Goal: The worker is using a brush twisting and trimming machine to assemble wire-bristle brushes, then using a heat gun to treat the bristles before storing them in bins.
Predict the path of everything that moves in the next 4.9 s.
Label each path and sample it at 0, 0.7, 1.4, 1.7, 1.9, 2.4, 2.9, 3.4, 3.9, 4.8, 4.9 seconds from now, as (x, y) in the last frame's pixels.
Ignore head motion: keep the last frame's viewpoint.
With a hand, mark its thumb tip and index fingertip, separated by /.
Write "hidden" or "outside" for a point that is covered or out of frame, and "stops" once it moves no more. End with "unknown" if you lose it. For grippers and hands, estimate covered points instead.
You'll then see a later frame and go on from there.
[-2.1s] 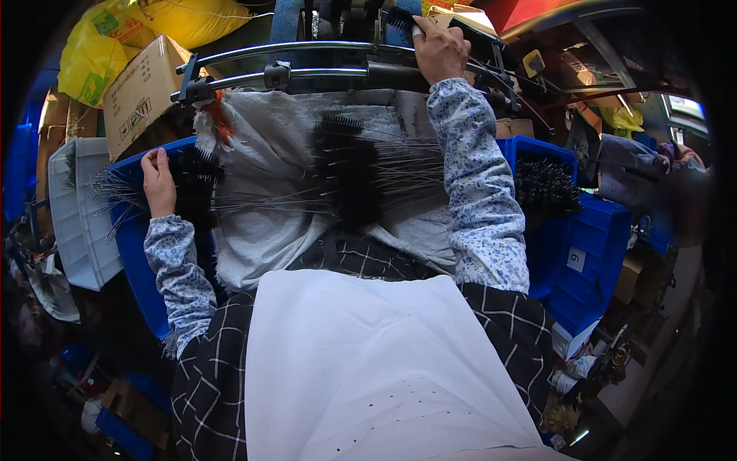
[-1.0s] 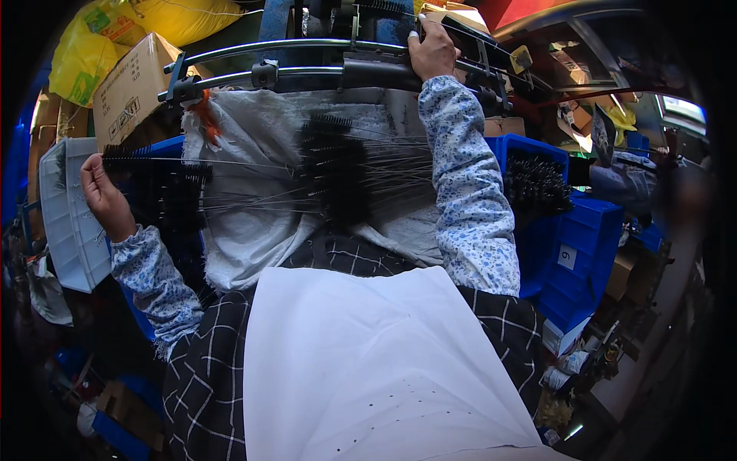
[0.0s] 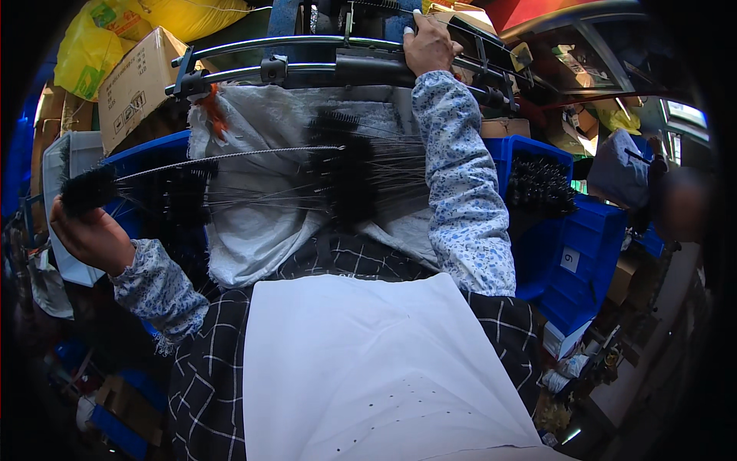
black bristle wire brush: (378, 5) (364, 91) (337, 118) (337, 118) (337, 118) (337, 118) (337, 118) (337, 118) (337, 118) hidden hidden
black bristle wire brush: (90, 189) (250, 91) (398, 15) (398, 14) (398, 13) (390, 7) (383, 6) (342, 0) (392, 7) (346, 103) (340, 117)
black bristle wire brush: hidden hidden (198, 171) (165, 174) (117, 184) (95, 212) (84, 221) (79, 226) (78, 218) (296, 77) (373, 22)
machine sliding carriage with black sleeve: (368, 69) (391, 70) (391, 70) (391, 70) (391, 70) (391, 70) (375, 68) (327, 67) (382, 68) (393, 71) (393, 71)
left hand: (71, 196)/(61, 196) (199, 85)/(210, 75) (177, 168)/(177, 168) (133, 168)/(139, 165) (88, 196)/(94, 186) (68, 229)/(68, 219) (68, 232)/(56, 229) (64, 239)/(51, 236) (63, 229)/(53, 227) (228, 116)/(234, 105) (170, 150)/(171, 141)
right hand: (408, 29)/(418, 12) (446, 103)/(436, 76) (409, 25)/(412, 14) (410, 24)/(413, 14) (407, 22)/(411, 12) (415, 14)/outside (412, 31)/(424, 15) (370, 23)/(381, 6) (420, 32)/(429, 16) (327, 95)/(322, 75) (391, 35)/(392, 22)

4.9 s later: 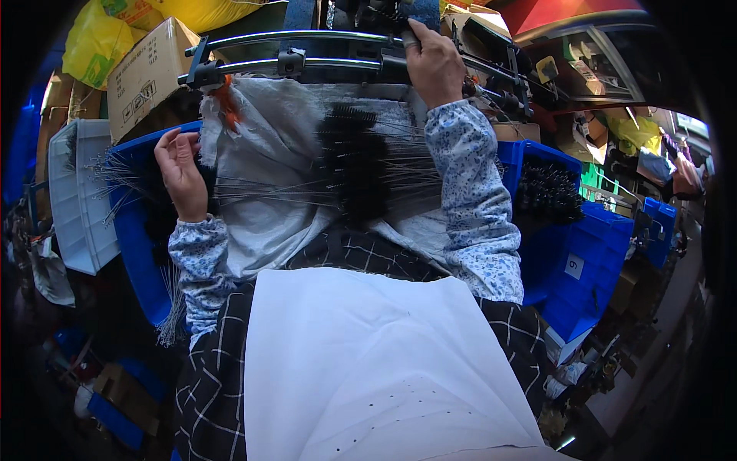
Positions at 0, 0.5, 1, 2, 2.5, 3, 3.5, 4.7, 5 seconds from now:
black bristle wire brush: (389, 21) (413, 14) (422, 9) outside (419, 7) (372, 88) (354, 114) stops
black bristle wire brush: hidden (195, 200) (193, 205) (88, 218) (96, 193) (280, 79) (415, 17) (394, 3) outside
black bristle wire brush: hidden hidden hidden hidden hidden hidden (195, 199) (71, 231) (69, 241)
machine sliding carriage with black sleeve: (405, 70) (405, 70) (410, 71) (335, 65) (410, 69) (408, 70) (408, 70) (384, 67) (355, 63)
left hand: (181, 140)/(182, 131) (171, 188)/(174, 190) (173, 196)/(174, 198) (76, 217)/(60, 221) (82, 200)/(70, 198) (229, 74)/(237, 66) (176, 189)/(177, 192) (57, 236)/(46, 244) (57, 245)/(46, 256)
right hand: (408, 35)/(409, 22) (429, 25)/(429, 13) (447, 36)/(461, 18) (387, 19)/(398, 3) (455, 28)/(460, 18) (437, 82)/(430, 65) (429, 29)/(432, 19) (424, 29)/(435, 14) (397, 22)/(407, 7)

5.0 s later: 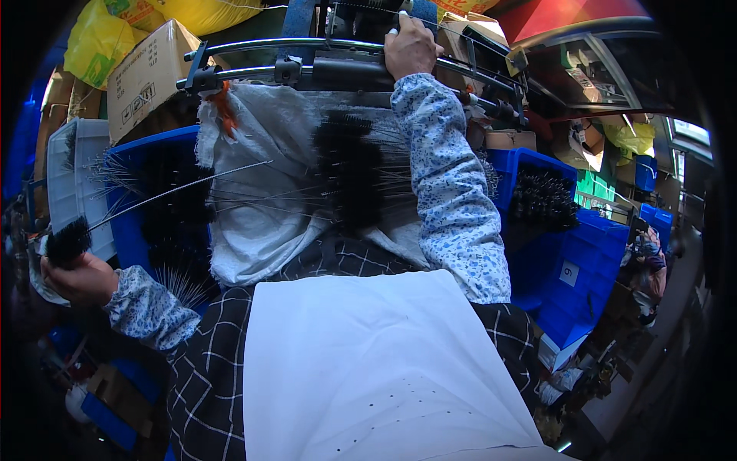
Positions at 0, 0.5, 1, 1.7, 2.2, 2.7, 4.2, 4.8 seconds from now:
black bristle wire brush: (366, 6) (392, 11) (435, 14) (348, 122) (348, 122) (348, 122) hidden hidden
black bristle wire brush: (69, 240) (90, 214) (167, 120) (410, 25) (401, 18) (412, 15) (430, 17) (348, 120)
black bristle wire brush: hidden hidden hidden (194, 179) (194, 172) (180, 164) (172, 113) (371, 37)
machine sliding carriage with black sleeve: (348, 73) (379, 76) (399, 80) stops
left hand: (57, 243)/(46, 253) (80, 215)/(63, 216) (123, 131)/(130, 115) (171, 169)/(169, 171) (173, 170)/(176, 170) (153, 156)/(158, 153) (122, 126)/(127, 113) (197, 145)/(203, 133)
right hand: (391, 31)/(401, 16) (419, 38)/(429, 23) (480, 44)/(476, 37) (423, 35)/(426, 23) (422, 30)/(416, 16) (432, 43)/(447, 28) (475, 42)/(472, 38) (387, 59)/(384, 48)

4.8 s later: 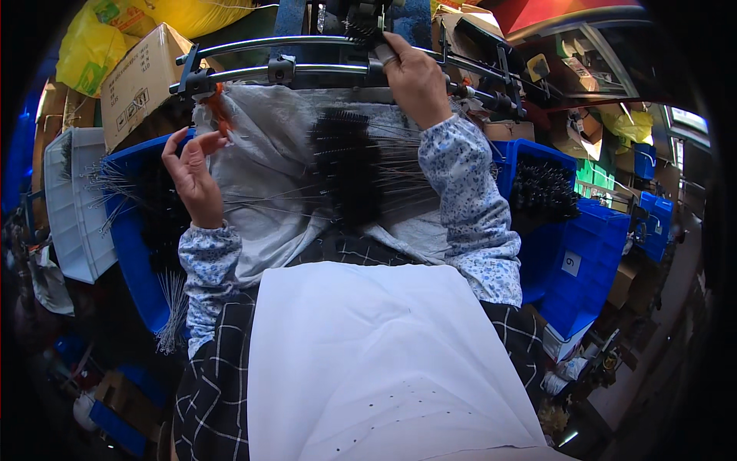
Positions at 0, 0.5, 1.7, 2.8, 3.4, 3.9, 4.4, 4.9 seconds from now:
black bristle wire brush: (366, 31) (400, 15) outside (425, 29) (348, 118) (348, 118) hidden hidden
black bristle wire brush: hidden (193, 185) (84, 241) (224, 100) (405, 17) (393, 9) (400, 7) outside
black bristle wire brush: hidden hidden hidden hidden (193, 189) (183, 188) (88, 215) (85, 218)
machine sliding carriage with black sleeve: (389, 74) (389, 74) (347, 70) (399, 73) (399, 73) (399, 73) (392, 73) (334, 69)
left hand: (191, 149)/(196, 136) (169, 181)/(172, 175) (72, 243)/(53, 241) (170, 105)/(178, 90) (168, 184)/(169, 184) (157, 185)/(163, 184) (68, 221)/(59, 218) (71, 223)/(58, 221)
right hand: (384, 52)/(380, 42) (413, 27)/(411, 14) (389, 26)/(400, 10) (480, 63)/(472, 54) (422, 28)/(421, 16) (417, 22)/(409, 5) (428, 34)/(441, 18) (384, 23)/(390, 8)

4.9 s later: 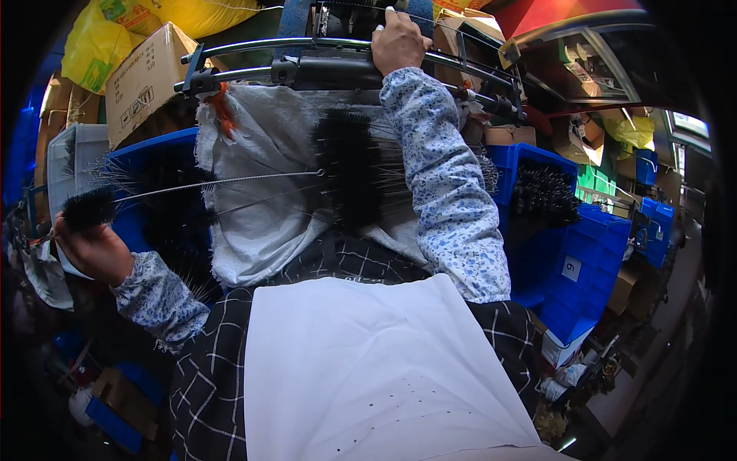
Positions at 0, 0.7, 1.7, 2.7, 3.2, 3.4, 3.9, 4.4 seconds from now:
black bristle wire brush: (355, 3) (413, 11) (346, 119) (346, 119) hidden hidden hidden hidden
black bristle wire brush: (90, 209) (120, 151) (402, 18) (406, 12) (368, 3) (353, 0) (417, 12) hidden
black bristle wire brush: hidden (197, 180) (204, 180) (85, 221) (77, 238) (84, 220) (123, 170) (324, 104)
machine sliding carriage with black sleeve: (334, 71) (405, 73) (397, 76) (395, 77) (349, 72) (332, 72) (403, 77) (403, 77)
left hand: (75, 213)/(63, 211) (86, 169)/(88, 156) (182, 164)/(185, 168) (69, 224)/(58, 220) (68, 233)/(55, 230) (72, 219)/(57, 218) (88, 182)/(91, 167) (270, 96)/(283, 92)
right hand: (383, 27)/(390, 12) (456, 27)/(460, 22) (416, 28)/(418, 17) (433, 40)/(446, 25) (392, 28)/(404, 15) (380, 25)/(392, 10) (457, 24)/(461, 23) (397, 126)/(386, 104)

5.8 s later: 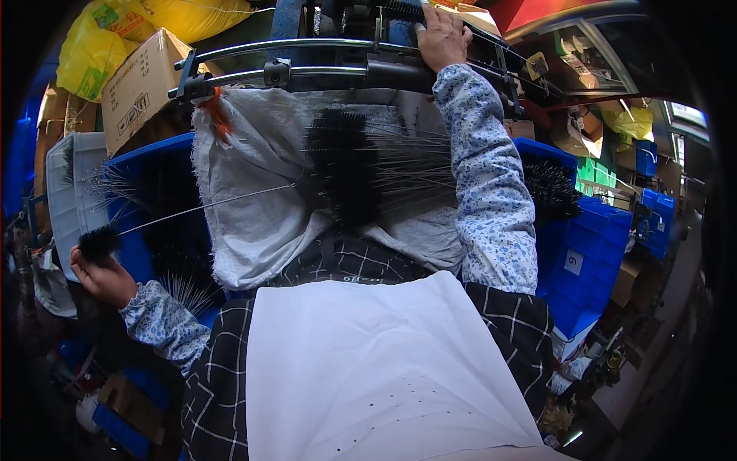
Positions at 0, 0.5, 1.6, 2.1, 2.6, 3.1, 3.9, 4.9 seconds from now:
black bristle wire brush: (402, 10) (387, 8) (399, 9) (417, 36) hidden hidden hidden hidden
black bristle wire brush: (99, 242) (104, 233) (106, 218) (205, 129) (407, 20) (402, 16) (401, 11) (370, 5)
machine sliding carriage with black sleeve: (396, 75) (377, 70) (392, 72) (402, 73) (402, 73) (402, 73) (391, 73) (360, 69)
left hand: (87, 248)/(79, 242) (95, 233)/(81, 226) (103, 211)/(83, 207) (162, 122)/(174, 112) (369, 124)/(357, 100) (379, 150)/(366, 124) stops
right hand: (425, 23)/(425, 8) (418, 32)/(427, 17) (427, 34)/(436, 21) (472, 63)/(463, 56) (422, 33)/(425, 24) (419, 29)/(419, 17) (428, 34)/(439, 19) (401, 30)/(410, 15)

